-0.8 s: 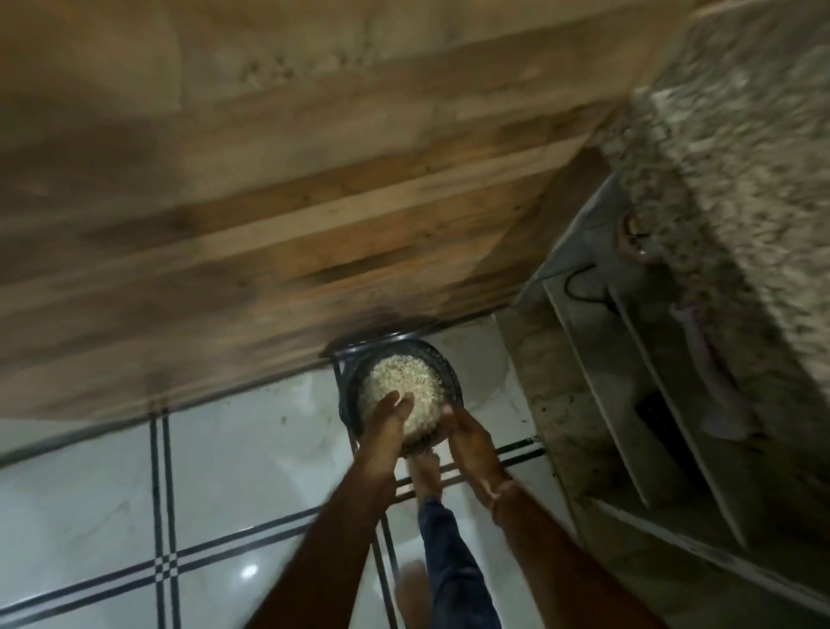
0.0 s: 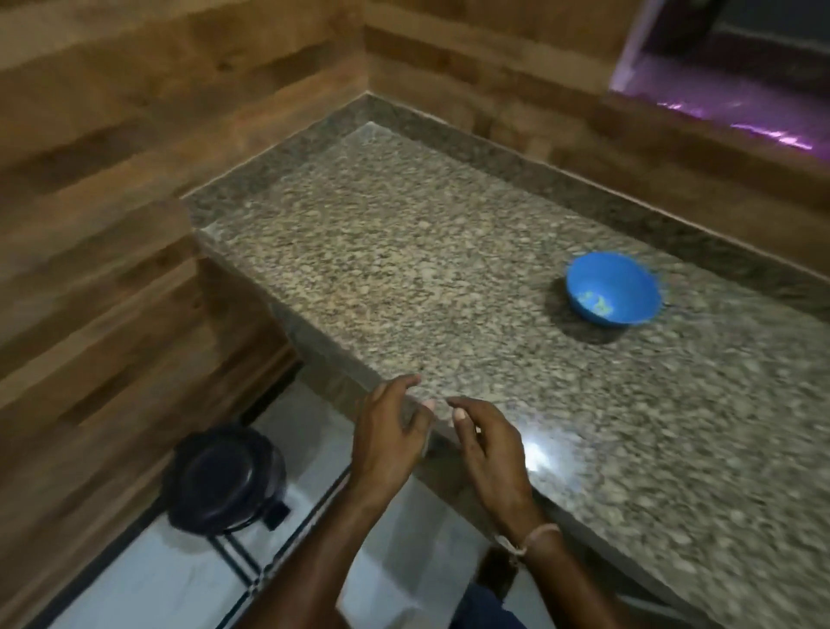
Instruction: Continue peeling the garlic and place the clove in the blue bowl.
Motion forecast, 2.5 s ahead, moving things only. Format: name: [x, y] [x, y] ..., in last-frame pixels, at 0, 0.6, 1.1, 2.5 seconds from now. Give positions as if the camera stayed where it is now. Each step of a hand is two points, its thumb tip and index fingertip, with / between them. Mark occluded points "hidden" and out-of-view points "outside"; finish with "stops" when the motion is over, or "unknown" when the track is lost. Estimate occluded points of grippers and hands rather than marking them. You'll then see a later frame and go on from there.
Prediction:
blue plastic bowl: [613, 288] [613, 288] [613, 288] [661, 303]
left hand: [425, 401]/[421, 376] [578, 380]/[573, 359] [610, 361]/[613, 361] [621, 303]/[614, 286]
right hand: [460, 407]/[446, 401] [628, 390]/[627, 378] [638, 375]/[640, 368] [688, 341]/[706, 326]

